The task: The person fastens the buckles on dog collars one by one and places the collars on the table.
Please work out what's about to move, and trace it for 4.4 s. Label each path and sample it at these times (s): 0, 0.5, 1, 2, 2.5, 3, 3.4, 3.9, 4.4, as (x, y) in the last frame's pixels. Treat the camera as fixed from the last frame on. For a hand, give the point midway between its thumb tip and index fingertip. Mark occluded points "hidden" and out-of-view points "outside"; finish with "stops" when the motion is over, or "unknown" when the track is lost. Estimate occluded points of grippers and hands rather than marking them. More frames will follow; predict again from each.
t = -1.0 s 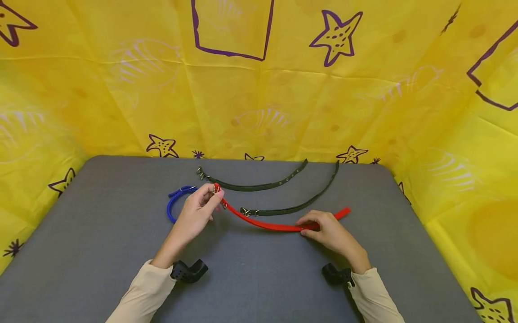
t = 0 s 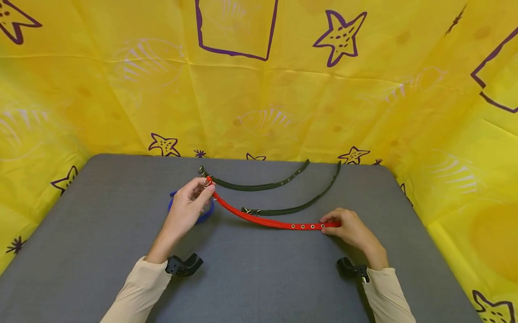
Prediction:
red dog collar: (269, 223) (270, 225) (267, 226) (275, 251) (275, 253) stops
left hand: (210, 188) (213, 190) (225, 197) (238, 206) (244, 211) (255, 226) (259, 231) (259, 238) (266, 242)
right hand: (320, 229) (324, 212) (309, 212) (292, 227) (286, 230) (282, 235) (281, 235) (279, 237) (272, 242)

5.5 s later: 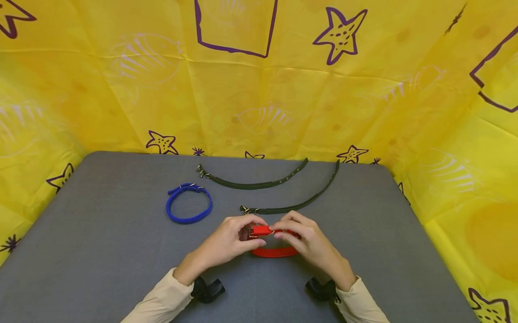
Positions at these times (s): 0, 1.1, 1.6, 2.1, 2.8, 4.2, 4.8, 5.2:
left hand: (264, 238) (263, 234) (256, 227) (250, 223) (254, 234) (259, 243) (258, 238) (261, 235)

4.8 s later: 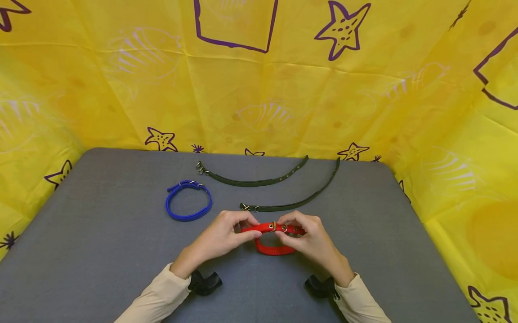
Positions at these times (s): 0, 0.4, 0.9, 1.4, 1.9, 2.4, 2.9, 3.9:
red dog collar: (274, 250) (274, 251) (271, 250) (269, 251) (261, 256) stops

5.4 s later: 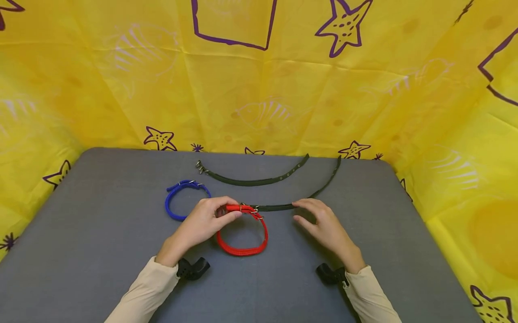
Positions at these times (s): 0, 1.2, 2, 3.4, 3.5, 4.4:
red dog collar: (242, 252) (237, 231) (249, 232) stops
dark green dog collar: (304, 201) (315, 207) (298, 207) (277, 219) (277, 219) (273, 229)
left hand: (238, 216) (225, 195) (240, 201) (231, 194) stops
right hand: (291, 213) (309, 208) (287, 210) (300, 215) (307, 214) (328, 201)

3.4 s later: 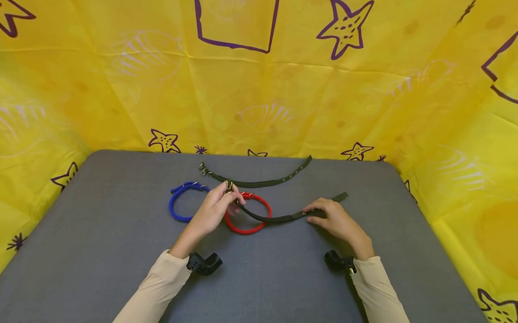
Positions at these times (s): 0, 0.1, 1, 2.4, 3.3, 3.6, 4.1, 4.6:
dark green dog collar: (279, 220) (279, 220) (275, 229) (278, 238) (280, 250) stops
left hand: (234, 195) (233, 196) (232, 193) (244, 190) (261, 209) (265, 216) (265, 225) (266, 229)
right hand: (303, 216) (310, 215) (331, 202) (309, 196) (284, 213) (282, 215) (280, 220) (276, 222)

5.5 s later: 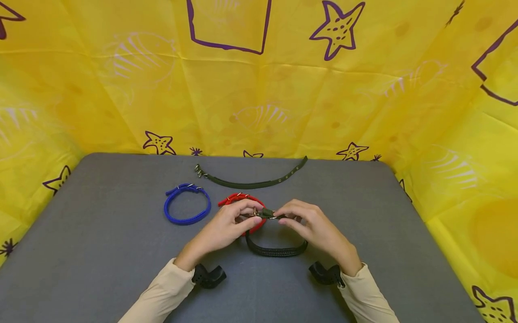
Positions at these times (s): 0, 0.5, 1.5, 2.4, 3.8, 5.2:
left hand: (258, 217) (264, 222) (249, 210) (253, 219) (254, 233) (253, 237)

